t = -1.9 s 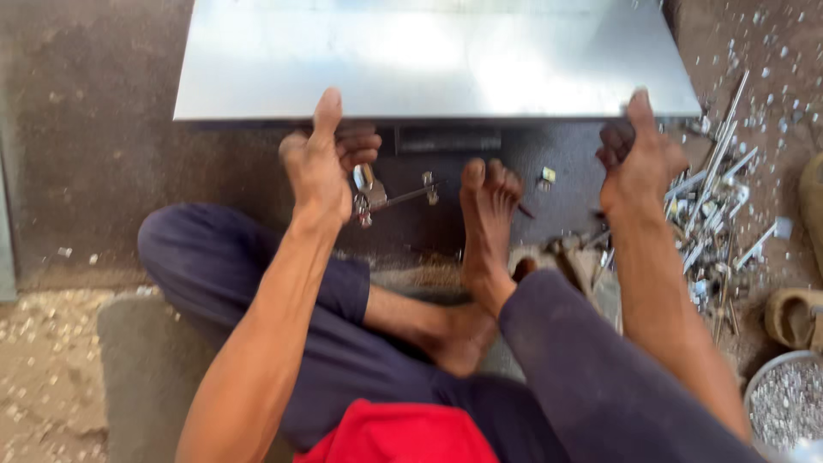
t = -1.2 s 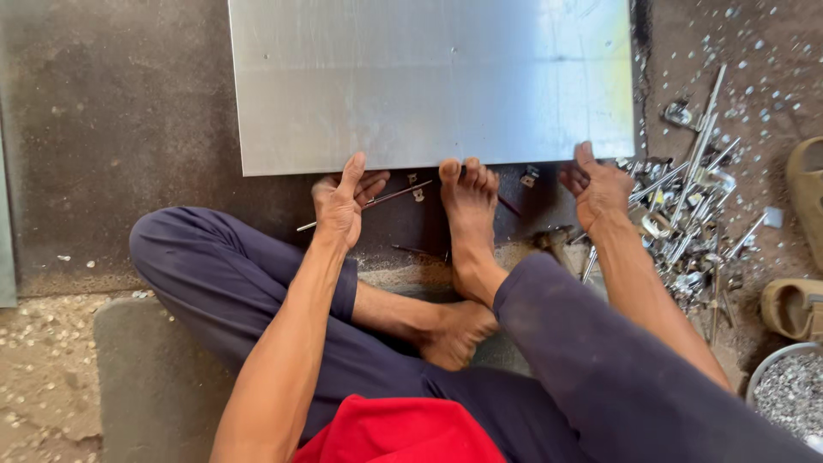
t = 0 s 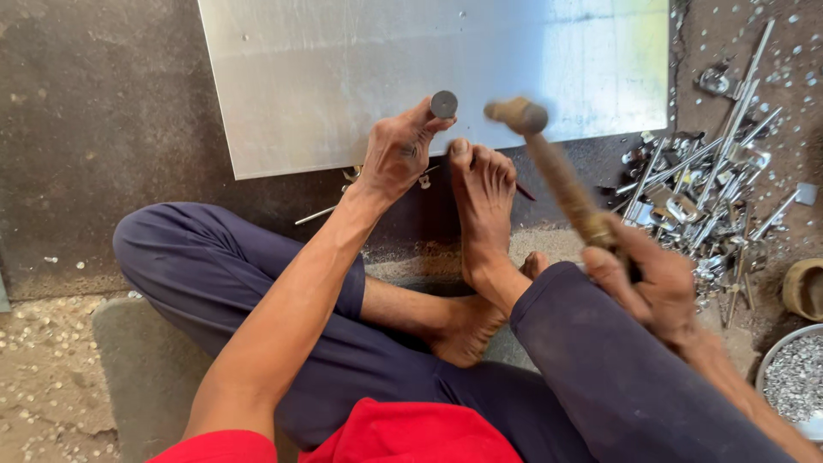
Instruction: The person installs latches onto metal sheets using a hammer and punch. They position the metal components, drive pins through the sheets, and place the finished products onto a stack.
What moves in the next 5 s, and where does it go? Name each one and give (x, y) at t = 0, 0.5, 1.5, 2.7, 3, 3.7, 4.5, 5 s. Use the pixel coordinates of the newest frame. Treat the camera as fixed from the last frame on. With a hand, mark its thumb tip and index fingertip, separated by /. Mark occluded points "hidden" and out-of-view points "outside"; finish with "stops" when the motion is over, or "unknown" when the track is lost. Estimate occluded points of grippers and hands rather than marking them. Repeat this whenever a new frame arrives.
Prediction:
shallow sheet-metal tray panel: (440, 62) (440, 62) (440, 62) (440, 62) (440, 62) (440, 62) (453, 29) (452, 43)
wooden-handled hammer: (566, 186) (572, 180) (548, 170) (595, 139) (585, 148) (602, 163) (697, 76) (496, 123)
round-headed steel punch: (442, 108) (450, 109) (471, 108) (512, 82) (487, 79) (508, 101) (214, 94) (388, 23)
left hand: (446, 118)/(443, 103) (449, 122)/(452, 101) (462, 124)/(474, 99) (508, 90)/(516, 65) (498, 87)/(501, 70) (499, 103)/(510, 90) (236, 100)/(230, 93) (402, 30)/(402, 20)
right hand: (583, 251)/(583, 212) (590, 240)/(586, 236) (581, 240)/(571, 210) (609, 217)/(607, 192) (602, 224)/(599, 199) (615, 233)/(608, 213) (636, 150)/(675, 144) (523, 189)/(528, 168)

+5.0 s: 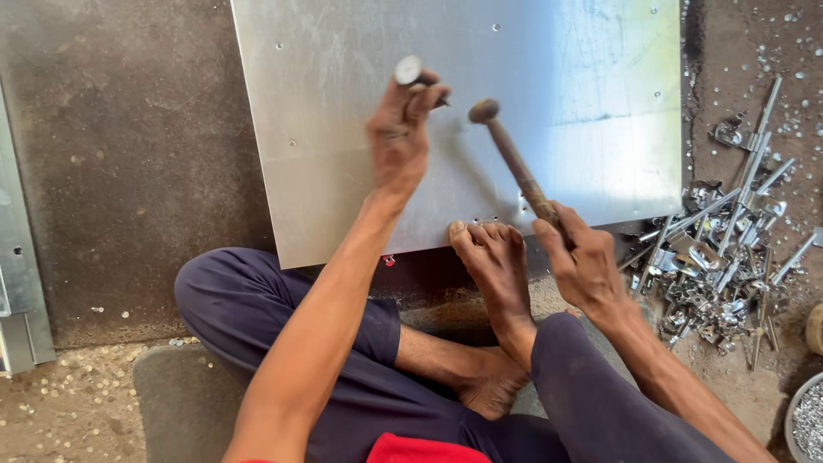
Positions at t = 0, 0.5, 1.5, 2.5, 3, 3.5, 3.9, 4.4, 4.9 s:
wooden-handled hammer: (517, 167) (700, 119) outside (584, 291) (591, 300) stops
round-headed steel punch: (418, 80) (473, 98) (499, 94) (399, 274) (441, 295) stops
small metal latch bracket: (453, 226) (453, 226) (453, 226) (453, 226) (453, 226) (402, 261) (422, 251) (452, 237) (488, 220)
steel rod with latch hasp: (388, 260) (388, 260) (388, 260) (388, 260) (408, 265) (447, 263) (372, 255) stops
left hand: (430, 85)/(431, 76) (469, 111)/(469, 86) (499, 110)/(498, 98) (422, 281)/(405, 259) (409, 264)/(380, 216) (403, 275)/(403, 251) (315, 270)/(328, 245) (312, 282)/(295, 265) (481, 248)/(482, 223)
right hand: (543, 227)/(547, 207) (647, 225)/(634, 203) (672, 218)/(655, 203) (607, 320)/(624, 297) (619, 238)/(618, 217) (669, 192)/(674, 197) (680, 211)/(681, 211) (574, 253)/(574, 247) (497, 242)/(497, 233)

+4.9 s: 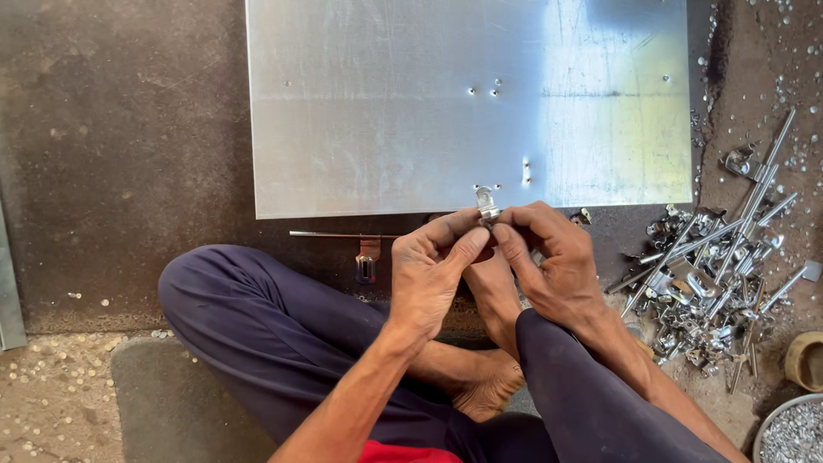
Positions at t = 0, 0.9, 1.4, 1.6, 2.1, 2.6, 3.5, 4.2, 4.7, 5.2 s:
shallow sheet-metal tray panel: (469, 87) (469, 87) (469, 87) (469, 87) (469, 87) (469, 87) (484, 90) (480, 48) (418, 52) outside
small metal latch bracket: (487, 208) (498, 230) (487, 185) (497, 183) (478, 182) (487, 179) (484, 191) hidden hidden hidden
left hand: (480, 236)/(483, 210) (483, 246)/(488, 226) (478, 176)/(480, 168) (488, 184)/(483, 178) (469, 156)/(468, 145) (479, 181)/(481, 175) (337, 216)/(333, 219) (378, 186)/(373, 177) (451, 167)/(466, 164) (411, 83)/(417, 91)
right hand: (498, 230)/(498, 222) (511, 228)/(509, 215) (509, 182)/(509, 174) (509, 181)/(510, 172) (500, 179)/(499, 172) (503, 177)/(503, 174) (472, 239)/(480, 199) (533, 132)/(527, 142) (499, 200)/(470, 183) (456, 117)/(499, 84)

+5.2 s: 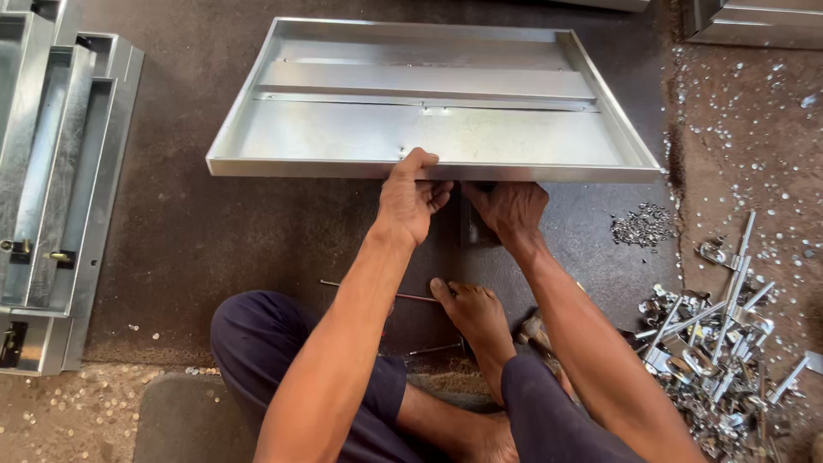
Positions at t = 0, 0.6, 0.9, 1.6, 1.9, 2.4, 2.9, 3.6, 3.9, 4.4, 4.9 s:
shallow sheet-metal tray panel: (431, 100) (452, 137) (448, 135) (450, 133) (453, 137) (465, 128) (487, 118) (516, 124) (521, 121) (509, 115) (541, 125)
wooden-handled hammer: (540, 342) (540, 342) (569, 339) (545, 249) (685, 318) (561, 247) (622, 151) (566, 233) (556, 240) (540, 251) (565, 332)
rectangular steel anvil block: (480, 219) hidden hidden hidden hidden hidden (498, 232) stops
left hand: (432, 157)/(436, 164) (466, 251)/(467, 245) (465, 245)/(465, 238) (469, 236)/(462, 225) (467, 238)/(449, 216) (471, 237)/(460, 224) (488, 215)/(482, 222) (475, 226)/(470, 215) (480, 228)/(474, 216) (476, 221)/(462, 206) (587, 288)/(591, 269)
right hand: (465, 184)/(497, 163) (565, 231)/(570, 230) (584, 368)/(606, 345) (549, 305)/(547, 305) (569, 326)/(566, 309) (570, 288)/(576, 311) (577, 216)/(600, 215) (578, 291)/(566, 298) (487, 282)/(489, 265) (492, 305)/(492, 284) (592, 335)/(594, 330)

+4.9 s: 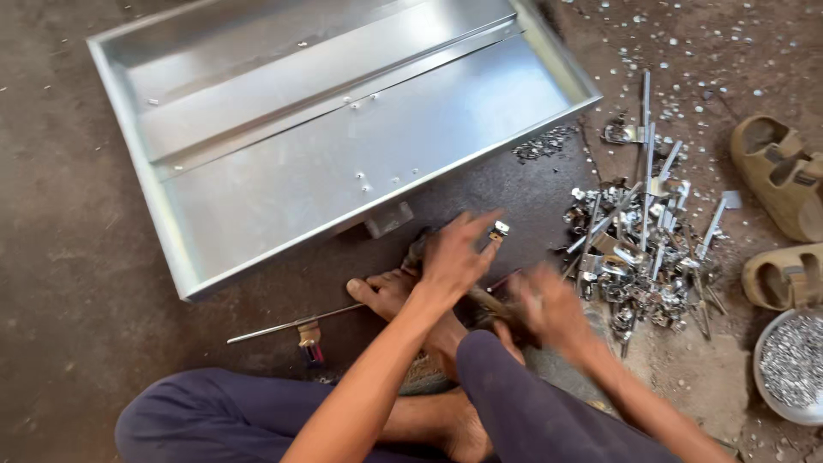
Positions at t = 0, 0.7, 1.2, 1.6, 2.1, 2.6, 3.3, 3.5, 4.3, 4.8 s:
shallow sheet-metal tray panel: (337, 109) (337, 109) (337, 109) (337, 109) (337, 109) (337, 109) (337, 109) (337, 109) (280, 74) (239, 49)
small metal latch bracket: (498, 231) (462, 228) (461, 221) (461, 229) (456, 226) (452, 233) (448, 242) (450, 248) (334, 82) (279, 23)
left hand: (494, 244)/(492, 222) (458, 234)/(453, 229) (461, 234)/(460, 230) (459, 244)/(461, 241) (447, 235)/(452, 229) (445, 239)/(447, 233) (439, 245)/(440, 236) (439, 250)/(441, 241) unknown
right hand: (516, 285)/(518, 277) (558, 173)/(557, 168) (470, 237)/(473, 227) (467, 244)/(472, 237) (522, 152)/(527, 137) (521, 148)/(527, 136) (455, 245)/(453, 234) (459, 250)/(455, 241) (361, 113)/(368, 89) (287, 31)/(305, 3)

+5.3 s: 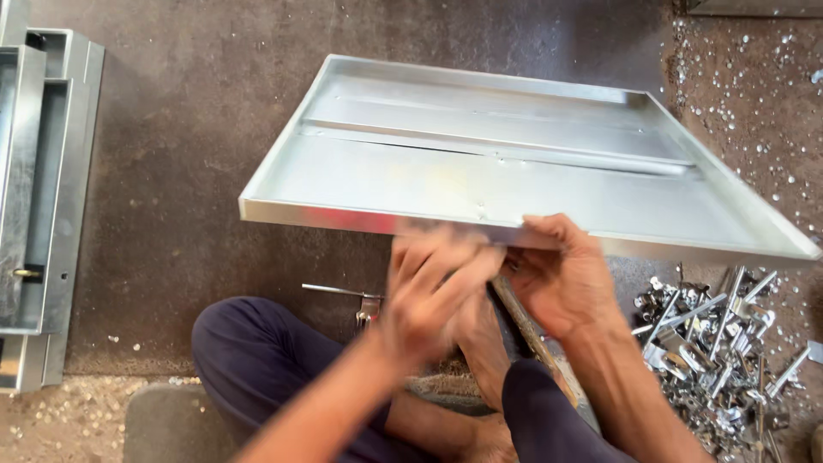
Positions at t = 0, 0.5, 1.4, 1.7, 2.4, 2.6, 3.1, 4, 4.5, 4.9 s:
shallow sheet-metal tray panel: (495, 161) (498, 127) (491, 149) (500, 149) (504, 148) (504, 154) (510, 146) (521, 130) (507, 118) (514, 137)
wooden-handled hammer: (530, 334) (530, 334) (517, 306) (544, 322) (524, 270) (525, 263) (573, 265) (590, 279) (622, 311) (622, 311)
left hand: (485, 261)/(485, 233) (464, 197)/(468, 194) (471, 266)/(470, 255) (464, 270)/(462, 262) (468, 267)/(474, 263) (469, 266)/(470, 261) (463, 260)/(464, 258) (470, 196)/(482, 199) (458, 177)/(458, 181) (454, 248)/(465, 264)
right hand: (535, 218)/(525, 217) (522, 201)/(520, 204) (534, 333)/(550, 315) (572, 360)/(584, 356) (544, 328)/(551, 312) (547, 319)/(546, 323) (551, 326)/(557, 338) (562, 286)/(578, 261) (461, 257)/(467, 229) (539, 251)/(540, 234)

